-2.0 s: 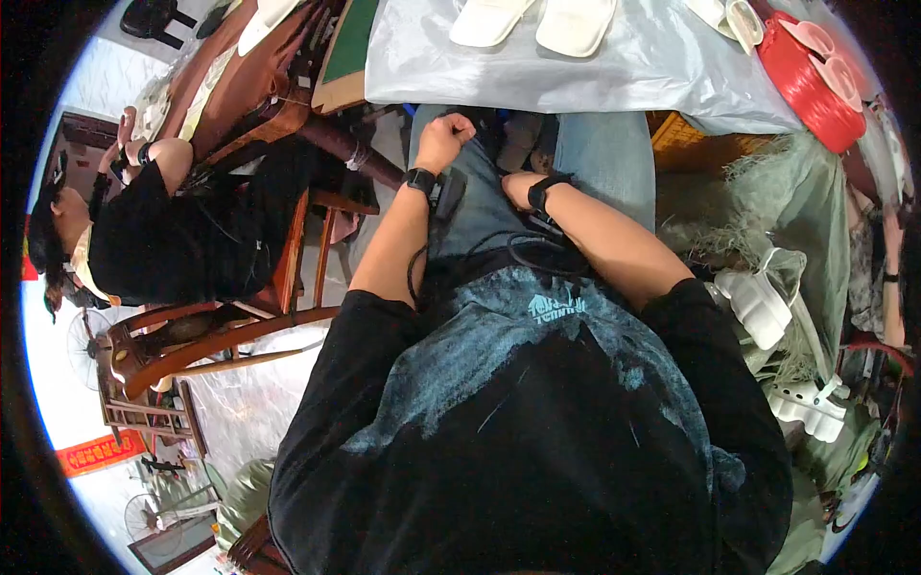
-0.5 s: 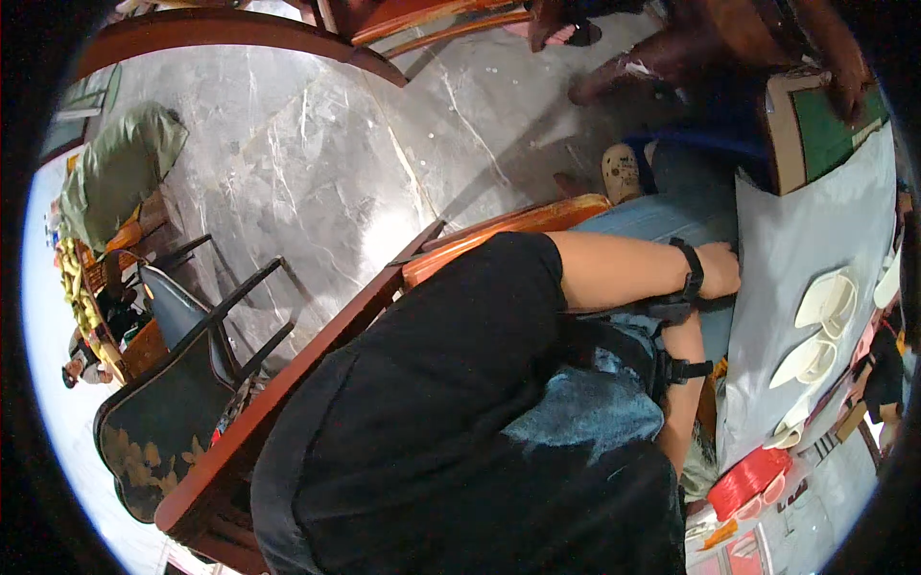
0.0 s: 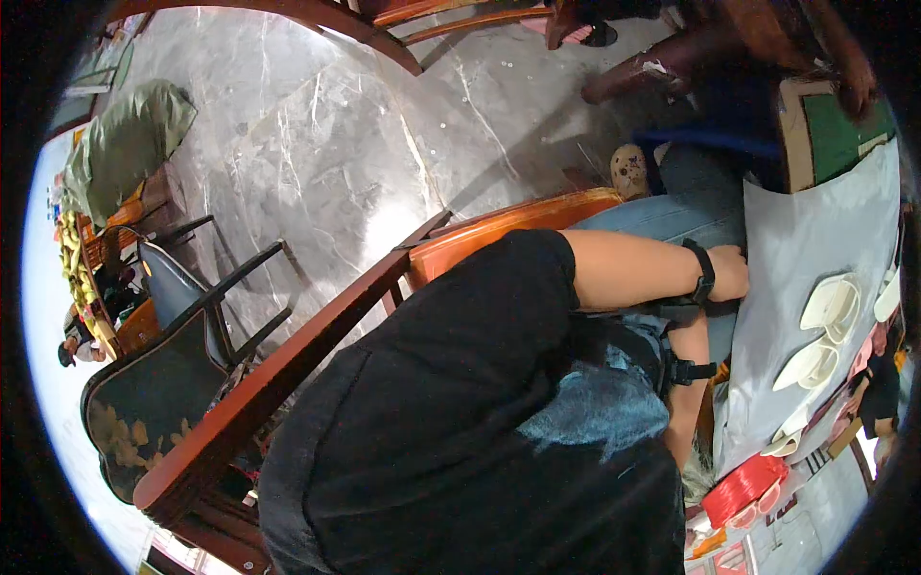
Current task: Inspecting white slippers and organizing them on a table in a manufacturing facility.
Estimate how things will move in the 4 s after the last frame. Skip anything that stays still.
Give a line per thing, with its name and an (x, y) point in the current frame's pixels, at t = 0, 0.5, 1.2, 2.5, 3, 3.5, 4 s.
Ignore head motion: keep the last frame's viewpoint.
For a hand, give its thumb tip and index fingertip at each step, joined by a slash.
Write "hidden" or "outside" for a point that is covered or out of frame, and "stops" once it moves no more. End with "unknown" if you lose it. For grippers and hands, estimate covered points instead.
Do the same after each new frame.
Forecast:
left hand: (725, 290)/(730, 289) (720, 289)/(723, 286) (725, 287)/(729, 288) (723, 269)/(732, 265) (715, 235)/(717, 230) (708, 234)/(708, 223) (735, 262)/(739, 250)
right hand: (676, 305)/(678, 280) (670, 306)/(677, 283) (674, 306)/(674, 278) (665, 298)/(665, 277) (665, 286)/(666, 280) (659, 291)/(657, 288) (660, 242)/(658, 242)

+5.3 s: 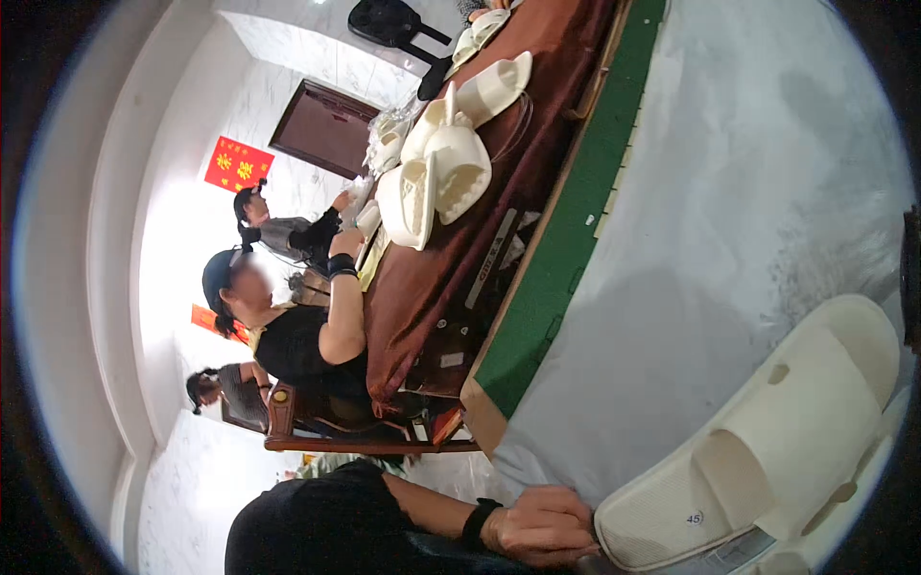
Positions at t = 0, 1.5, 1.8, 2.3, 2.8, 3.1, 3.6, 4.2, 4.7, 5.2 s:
tied pair of white slippers: hidden (726, 524) outside outside outside outside outside outside outside outside
left hand: (593, 546)/(589, 536) (555, 568)/(540, 566) (502, 567)/(491, 563) (471, 574)/(466, 564) outside/(552, 574) outside outside outside outside outside
right hand: (566, 281)/(569, 274) (734, 541)/(765, 532) outside unknown

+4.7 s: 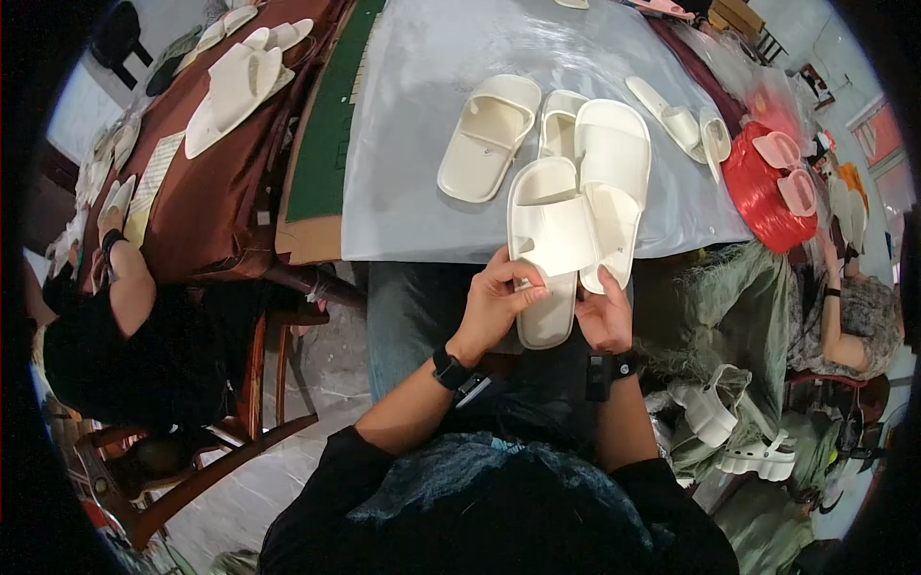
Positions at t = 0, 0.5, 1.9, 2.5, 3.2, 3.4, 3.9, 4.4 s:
tied pair of white slippers: (580, 223) (587, 219) (610, 189) (616, 194) (705, 168) (788, 136) (852, 205) (845, 229)
left hand: (543, 290)/(539, 283) (555, 311)/(551, 301) (572, 242)/(567, 235) (564, 263)/(560, 255) (382, 171)/(382, 170) (384, 175)/(384, 175) (377, 179)/(376, 180) (376, 179)/(373, 181)
right hand: (601, 271)/(599, 250) (622, 260)/(614, 242) (611, 270)/(633, 242) (615, 277)/(630, 246) (703, 249)/(711, 223) (781, 210)/(783, 187) (844, 215)/(846, 216) (840, 241)/(839, 240)

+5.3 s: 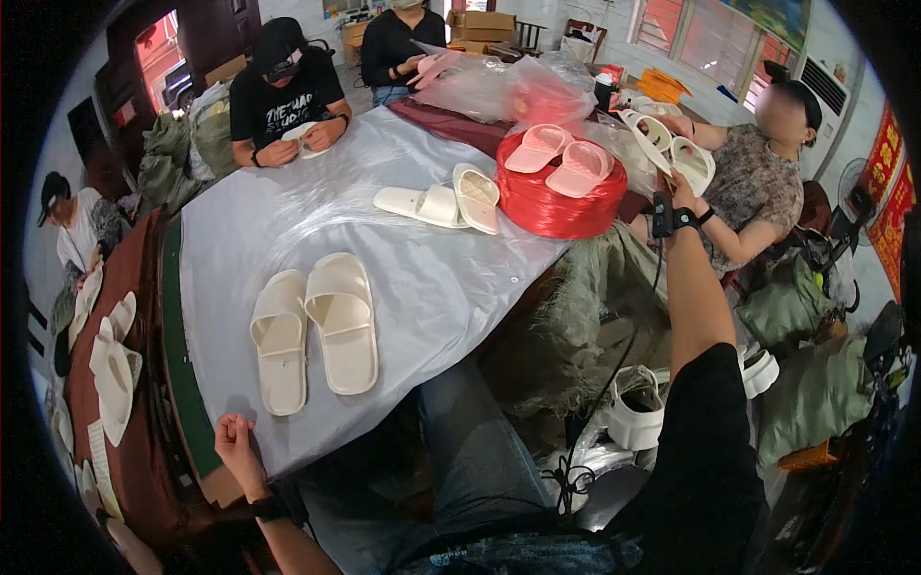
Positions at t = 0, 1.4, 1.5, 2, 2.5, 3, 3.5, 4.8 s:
pair of white slippers: (312, 331) (332, 326) (343, 328) (448, 155) stops
white slipper: (115, 391) (115, 391) (115, 391) (115, 391) (115, 391) (115, 391) (115, 391) (137, 360)
left hand: (239, 419)/(239, 420) (258, 417)/(258, 417) (259, 418)/(259, 417) (258, 419)/(258, 419) (262, 419)/(260, 418) (237, 404)/(238, 396) (229, 393)/(225, 387) (110, 338)/(95, 311)
right hand: (674, 167)/(667, 165) (302, 344)/(306, 313) (307, 341)/(326, 319) (423, 144)/(430, 123) (371, 253)/(369, 236) (228, 392)/(225, 401) (237, 373)/(246, 379) (289, 259)/(290, 265)

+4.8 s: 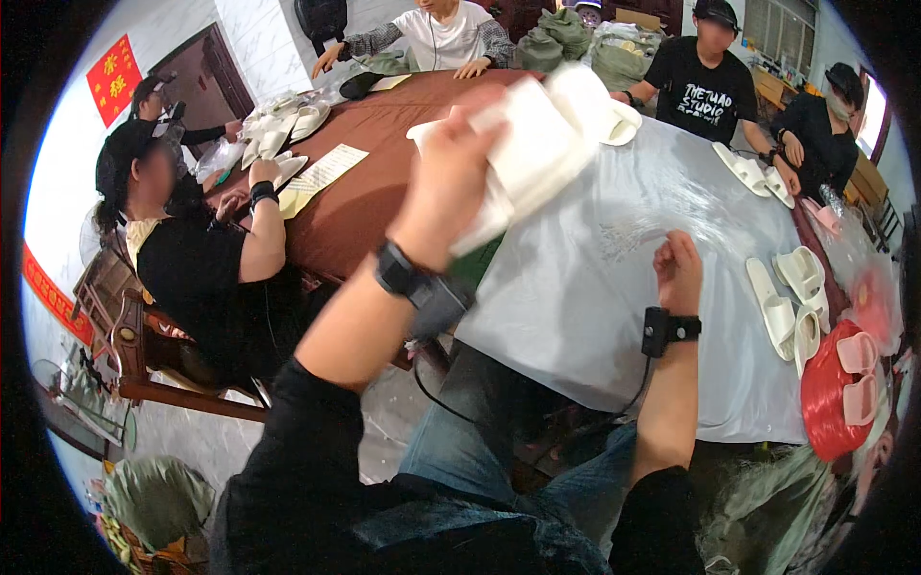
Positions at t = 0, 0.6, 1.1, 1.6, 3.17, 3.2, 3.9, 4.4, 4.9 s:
white slipper: (511, 165) (572, 310) (575, 313) (592, 319) (587, 321) (587, 321) (592, 327) (585, 325) (590, 336)
white slipper with textured insole: (573, 115) (619, 338) (615, 358) (641, 335) (648, 331) stops
left hand: (503, 123)/(501, 90) (652, 360)/(661, 315) (545, 312)/(552, 288) (575, 359)/(583, 339) (563, 330)/(565, 330) (560, 315)/(563, 315) (615, 260)/(602, 258) (607, 249)/(605, 251) (632, 225)/(638, 225)
right hand: (674, 236)/(671, 240) (690, 365)/(689, 367) (625, 391)/(629, 390) (666, 343)/(666, 342) (608, 418)/(597, 408) (616, 413)/(605, 402) (594, 333)/(594, 312) (594, 331)/(597, 306) (648, 361)/(639, 364)

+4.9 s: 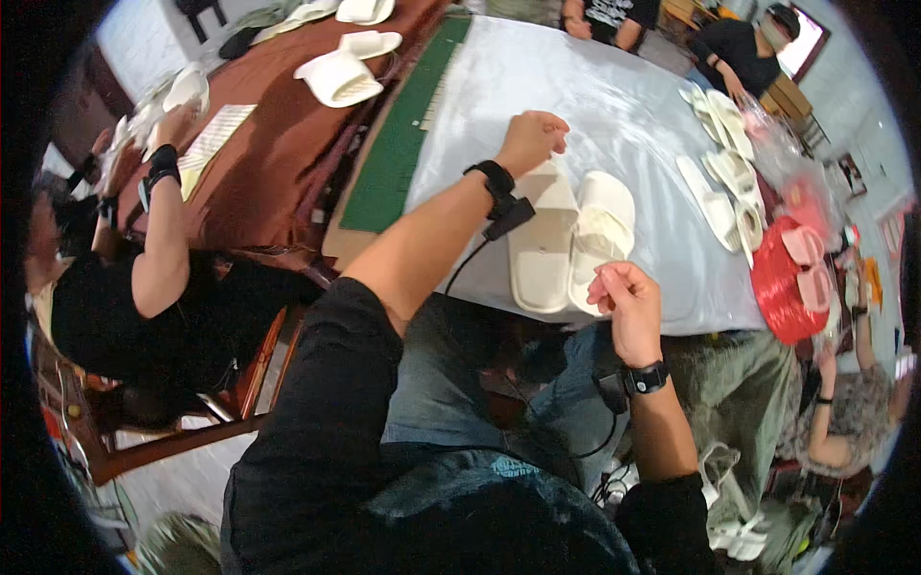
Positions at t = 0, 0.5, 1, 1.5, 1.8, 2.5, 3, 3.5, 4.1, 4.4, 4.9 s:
thin plastic tie: hidden hidden hidden hidden hidden hidden hidden hidden (544, 157) (560, 172) (557, 173)
left hand: (561, 135)/(566, 135) (604, 165)/(603, 169) (604, 174)/(604, 177) (601, 175)/(599, 176) (599, 181)/(597, 182) (614, 194)/(615, 193) (604, 190)/(603, 189) (567, 164)/(569, 165) (546, 159)/(542, 158) (554, 172)/(550, 172) (544, 168)/(544, 166)
right hand: (606, 271)/(597, 274) (610, 284)/(598, 290) (591, 280)/(583, 285) (581, 288)/(572, 291) (607, 238)/(601, 239) (599, 232)/(593, 230) (599, 230)/(594, 230) (624, 190)/(617, 191) (557, 165)/(561, 167) (576, 165)/(571, 163) (568, 171)/(571, 176)

